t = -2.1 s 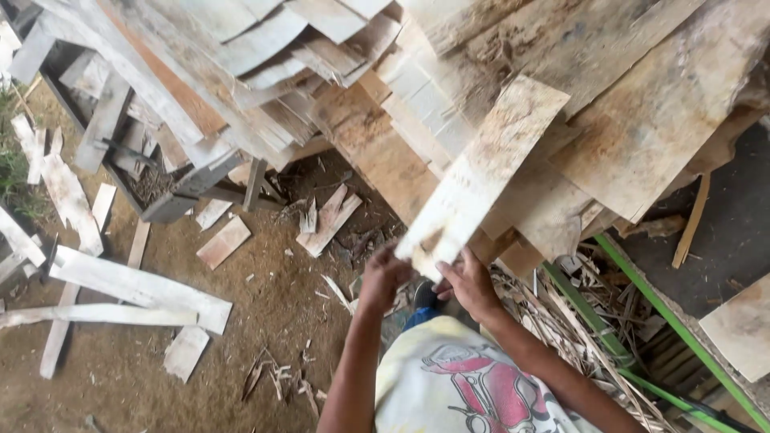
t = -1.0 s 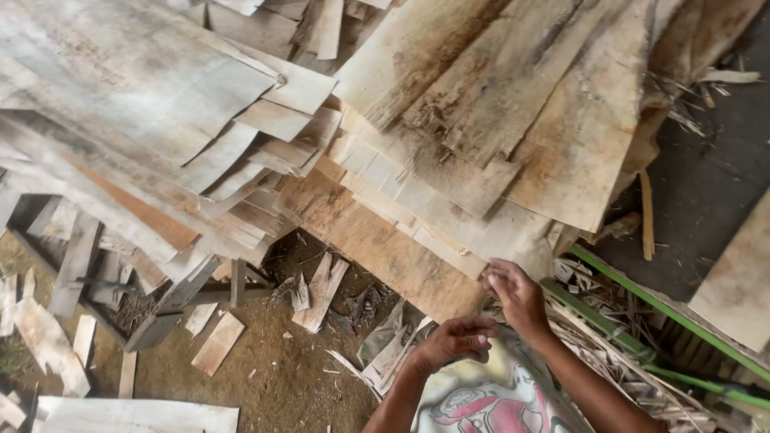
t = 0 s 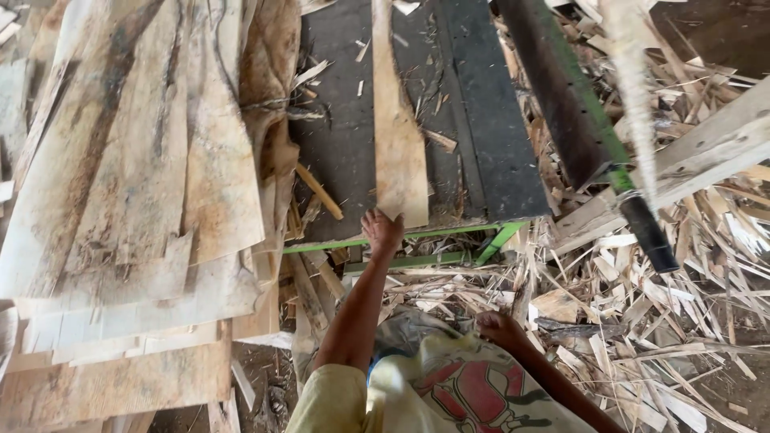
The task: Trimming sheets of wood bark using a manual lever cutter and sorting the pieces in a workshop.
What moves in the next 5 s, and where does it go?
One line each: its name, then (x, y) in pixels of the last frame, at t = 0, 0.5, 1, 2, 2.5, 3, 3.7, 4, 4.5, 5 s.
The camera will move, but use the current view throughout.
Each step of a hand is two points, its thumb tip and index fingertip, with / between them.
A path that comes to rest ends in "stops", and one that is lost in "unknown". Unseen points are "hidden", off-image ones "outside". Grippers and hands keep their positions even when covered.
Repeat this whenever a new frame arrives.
long narrow bark strip: (397, 120) (423, 101) (484, 107) (537, 138) (527, 143) (515, 152) (504, 151) (506, 160) (514, 160) (490, 147)
green cutter lever with black handle: (571, 102) (571, 102) (571, 102) (595, 108) (576, 122) (561, 126) (541, 135) (548, 144) (543, 156) (561, 134)
left hand: (402, 215)/(374, 207) (415, 198)/(398, 198) (444, 219)/(445, 222) (517, 264)/(504, 238) (519, 249)/(505, 223) (512, 247)/(499, 222) (500, 225)/(495, 201) (501, 226)/(498, 203) (511, 228)/(506, 209) (500, 235)/(490, 229)
right hand: (478, 326)/(475, 318) (505, 325)/(502, 320) (550, 320)/(544, 314) (633, 259)/(630, 235) (618, 260)/(619, 240) (609, 253)/(607, 239) (591, 264)/(591, 241) (593, 268)/(596, 245) (569, 285)/(579, 268) (596, 277)/(606, 256)

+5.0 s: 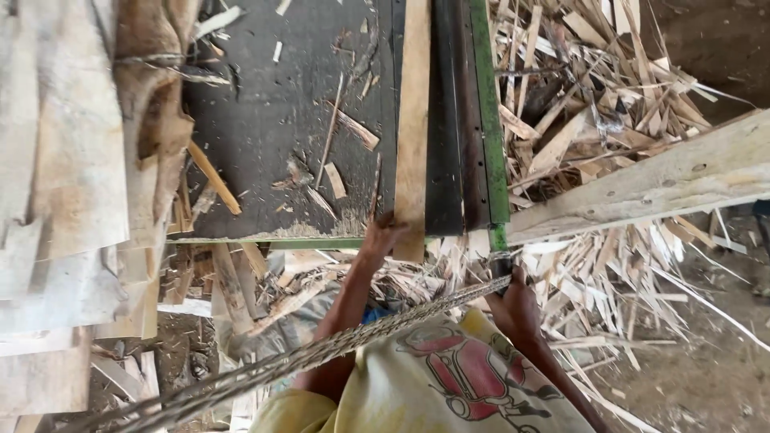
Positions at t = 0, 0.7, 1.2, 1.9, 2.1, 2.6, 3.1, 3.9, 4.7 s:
long narrow bark strip: (414, 120) (339, 100) (150, 209) outside outside outside stops
green cutter lever with black handle: (484, 120) (487, 64) stops
left hand: (408, 227)/(402, 217) (389, 248)/(386, 245) (178, 339)/(182, 323) (252, 345)/(257, 320) (208, 333)/(220, 311) (107, 305)/(113, 290) (96, 344)/(109, 330) outside (77, 340)/(94, 329)
right hand: (491, 291)/(508, 269) (459, 327)/(450, 304) (300, 349)/(298, 328) (263, 385)/(267, 378) (251, 377)/(246, 368) (251, 378)/(255, 367) (229, 349)/(230, 343) (85, 338)/(98, 327) (104, 259)/(134, 244)

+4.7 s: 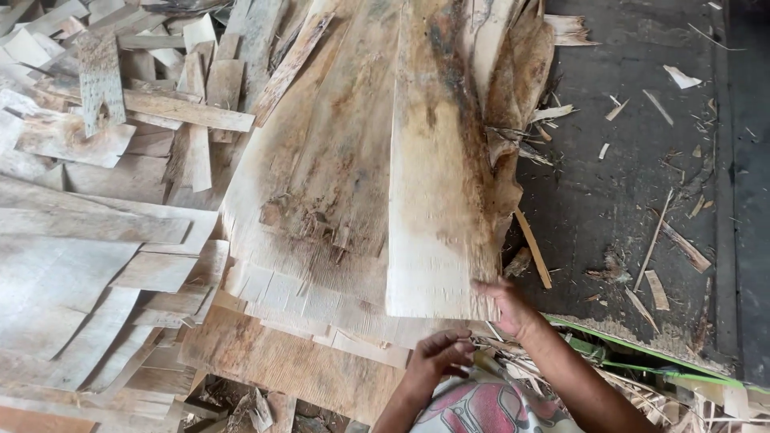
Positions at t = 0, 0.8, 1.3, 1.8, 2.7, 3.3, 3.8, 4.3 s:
long pale bark sheet with dark edge: (439, 162) (526, 222) (720, 280) (718, 280) outside outside outside outside
left hand: (453, 344)/(460, 337) (528, 363)/(517, 346) (658, 420)/(638, 393) (651, 424)/(645, 399) (744, 427)/(684, 385) outside/(769, 405) outside/(757, 407) (752, 415)/(750, 387)
right hand: (482, 276)/(471, 267) (595, 374)/(613, 342) outside/(719, 422) outside/(722, 422) outside outside outside outside

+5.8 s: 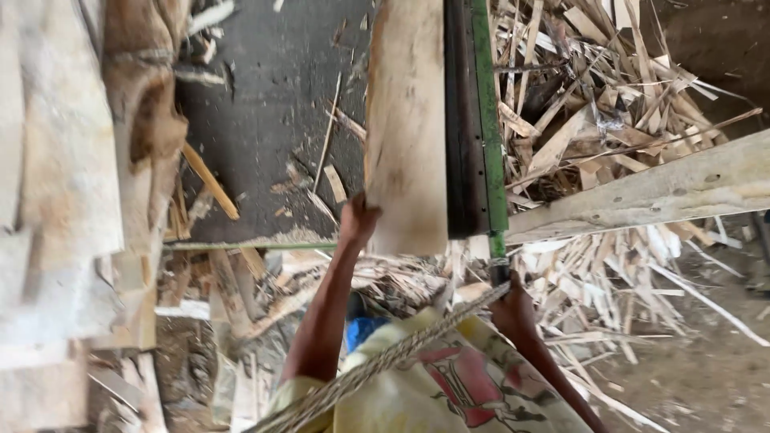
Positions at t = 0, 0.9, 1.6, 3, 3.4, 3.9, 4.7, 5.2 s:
green cutter lever with black handle: (481, 120) (526, 94) (537, 103) (501, 111) (508, 128) (499, 127) (485, 121) (485, 126)
long pale bark sheet with dark edge: (407, 126) (410, 101) (419, 138) (432, 145) (437, 159) (434, 156) (432, 129) (431, 138)
left hand: (375, 212)/(372, 201) (430, 216)/(417, 197) (386, 255)/(374, 237) (408, 261)/(392, 229) (415, 258)/(396, 226) (416, 255)/(397, 224) (413, 195)/(396, 166) (413, 184)/(396, 154)
right hand: (494, 297)/(507, 270) (529, 297)/(543, 272) (533, 298)/(547, 273) (527, 289)/(532, 261) (523, 290)/(531, 269) (520, 283)/(524, 271) (500, 277)/(512, 261) (506, 273)/(517, 259)

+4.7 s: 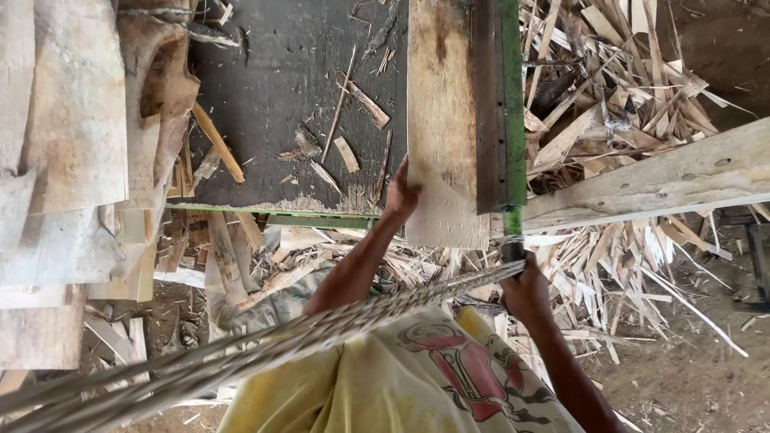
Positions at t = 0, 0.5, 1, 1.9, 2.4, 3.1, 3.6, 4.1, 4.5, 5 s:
green cutter lever with black handle: (503, 106) (502, 109) (481, 92) (421, 118) (421, 118) hidden hidden hidden hidden hidden
long pale bark sheet with dark edge: (443, 120) (441, 130) (407, 117) (368, 127) (239, 144) outside stops
left hand: (417, 185)/(402, 155) (419, 174)/(404, 142) (388, 196)/(370, 163) (354, 247)/(347, 226) (241, 299)/(232, 282) outside (153, 309)/(160, 296) (237, 288)/(242, 275) (200, 314)/(211, 299) outside/(23, 345)
right hand: (500, 271)/(513, 257) (506, 269)/(518, 256) (502, 274)/(504, 258) (413, 301)/(409, 281) (347, 311)/(351, 308) outside (297, 313)/(298, 297) (328, 305)/(332, 295) (301, 311)/(305, 302) (134, 349)/(141, 336)

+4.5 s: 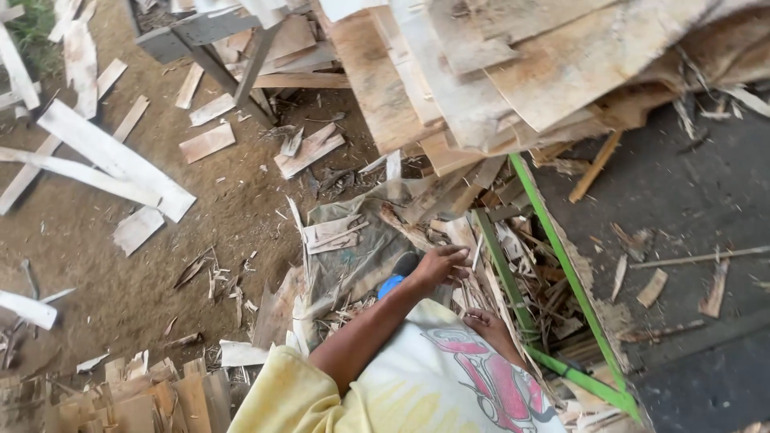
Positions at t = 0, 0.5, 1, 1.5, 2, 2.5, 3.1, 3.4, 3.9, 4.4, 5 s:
long pale bark sheet with dark edge: (351, 7) (351, 7) outside outside stops
wide brown knotted bark sheet: (529, 14) (529, 14) (529, 14) (529, 14) outside outside outside outside (596, 30) outside outside
left hand: (463, 255)/(468, 251) (372, 122)/(378, 124) outside (455, 25)/(428, 5) outside outside outside (552, 10)/outside (504, 81)/(521, 64) (483, 47)/(492, 30) (511, 21)/(511, 20)
right hand: (468, 318)/(467, 312) (415, 215)/(415, 207) (437, 126)/(437, 120) (495, 87)/(507, 83) (527, 58)/(527, 64) (542, 38)/(552, 39) (553, 33)/(576, 22) outside (567, 131)/(567, 134) (592, 44)/(591, 52) outside

